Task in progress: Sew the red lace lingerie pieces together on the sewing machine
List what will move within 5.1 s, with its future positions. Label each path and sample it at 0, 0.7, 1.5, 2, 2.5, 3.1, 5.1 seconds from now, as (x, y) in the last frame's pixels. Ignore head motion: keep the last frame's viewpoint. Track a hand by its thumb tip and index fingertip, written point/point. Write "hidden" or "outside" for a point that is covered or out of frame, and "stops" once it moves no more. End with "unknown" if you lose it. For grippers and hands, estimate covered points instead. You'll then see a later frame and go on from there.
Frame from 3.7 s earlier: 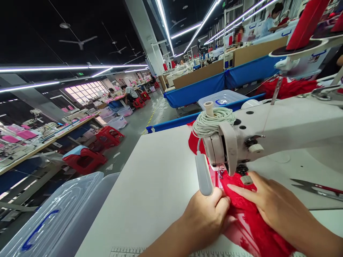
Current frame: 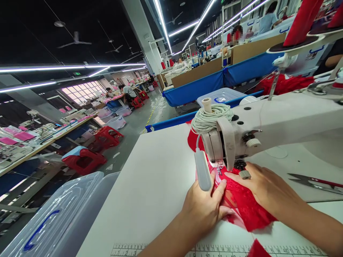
red lace lingerie fabric: (239, 198) (238, 198) (240, 192) (232, 187) (234, 185) (232, 183) (231, 184)
left hand: (237, 214)/(222, 182) (220, 209)/(221, 218) (233, 216)/(230, 213) (212, 183)/(220, 186) (221, 184)/(223, 179) (202, 176)/(202, 178) (215, 183)/(224, 186)
right hand: (252, 181)/(237, 183) (246, 181)/(239, 168) (260, 216)/(233, 197) (250, 195)/(236, 186) (247, 188)/(249, 191) (248, 186)/(256, 192) (246, 188)/(244, 193)

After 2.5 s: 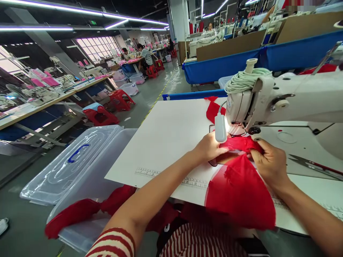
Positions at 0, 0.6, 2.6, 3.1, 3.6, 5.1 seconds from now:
red lace lingerie fabric: (238, 147) (237, 145) (235, 147) (236, 147) (240, 147) (244, 143)
left hand: (226, 146)/(229, 143) (211, 139)/(211, 140) (221, 146)/(228, 149) (228, 146)/(225, 149) (228, 141)/(226, 147) unknown

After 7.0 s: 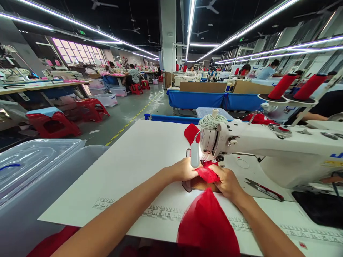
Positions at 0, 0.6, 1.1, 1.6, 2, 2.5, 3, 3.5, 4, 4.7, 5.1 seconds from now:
left hand: (200, 170)/(194, 172) (200, 173)/(199, 173) (203, 167)/(203, 170) (201, 173)/(201, 176) (199, 183)/(200, 179) (213, 198)/(204, 174) (213, 199)/(204, 174) (211, 193)/(203, 174) (210, 193)/(203, 173) (213, 203)/(205, 175) (214, 203)/(205, 174)

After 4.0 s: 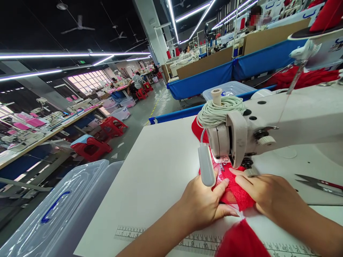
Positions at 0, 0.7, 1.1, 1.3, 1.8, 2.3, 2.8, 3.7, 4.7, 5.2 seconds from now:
red lace lingerie fabric: (233, 186) (234, 186) (234, 186) (233, 184) (234, 187) (230, 176) (229, 175) (229, 178) (232, 181) (231, 184)
left hand: (242, 221)/(226, 181) (251, 235)/(229, 183) (253, 236)/(229, 183) (249, 228)/(228, 180) (236, 200)/(228, 184) (213, 177)/(228, 177) (220, 178)/(226, 184) (223, 180)/(224, 188) (224, 192)/(220, 197) (245, 228)/(227, 195)
right hand: (264, 193)/(246, 191) (263, 190)/(247, 193) (264, 189)/(248, 192) (263, 188)/(246, 189) (263, 192)/(238, 180) (241, 178)/(237, 185) (242, 178)/(236, 174) (247, 185)/(233, 173) (258, 194)/(240, 193) (258, 196)/(232, 185)

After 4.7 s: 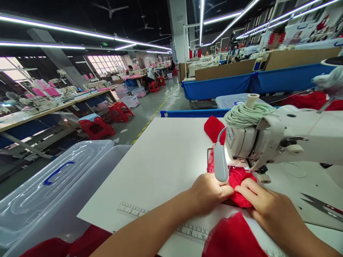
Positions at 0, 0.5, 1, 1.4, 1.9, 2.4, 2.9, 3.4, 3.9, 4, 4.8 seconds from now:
red lace lingerie fabric: (237, 184) (238, 186) (238, 186) (237, 185) (237, 185) (236, 185) (235, 183) (237, 180) (236, 178) (239, 175) (235, 180)
left hand: (227, 192)/(222, 197) (251, 223)/(231, 195) (254, 233)/(232, 195) (255, 228)/(231, 192) (258, 226)/(234, 185) (262, 239)/(236, 188) (259, 234)/(234, 186) (249, 224)/(231, 183) (246, 211)/(234, 183) (253, 211)/(237, 190) (227, 189)/(231, 190)
right hand: (261, 201)/(243, 197) (261, 203)/(238, 187) (260, 202)/(240, 188) (260, 199)/(238, 186) (261, 197)/(237, 182) (256, 194)/(235, 183) (251, 189)/(237, 183) (231, 189)/(234, 183) (244, 189)/(239, 180) (241, 191)/(238, 185) (245, 194)/(235, 193)

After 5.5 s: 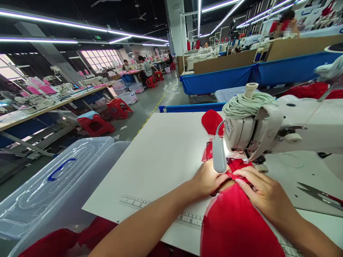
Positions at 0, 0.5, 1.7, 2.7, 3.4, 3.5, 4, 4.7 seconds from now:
left hand: (231, 174)/(230, 178) (228, 171)/(231, 176) (228, 170)/(226, 181) (260, 216)/(237, 180) (253, 207)/(234, 175) (252, 205)/(234, 174) (256, 214)/(235, 173) (254, 215)/(234, 173)
right hand: (241, 178)/(235, 175) (242, 178)/(235, 172) (253, 173)/(246, 182) (249, 175)/(248, 184) (254, 175)/(245, 179) (255, 175)/(244, 179) (255, 178)/(244, 180) (256, 176)/(247, 181)

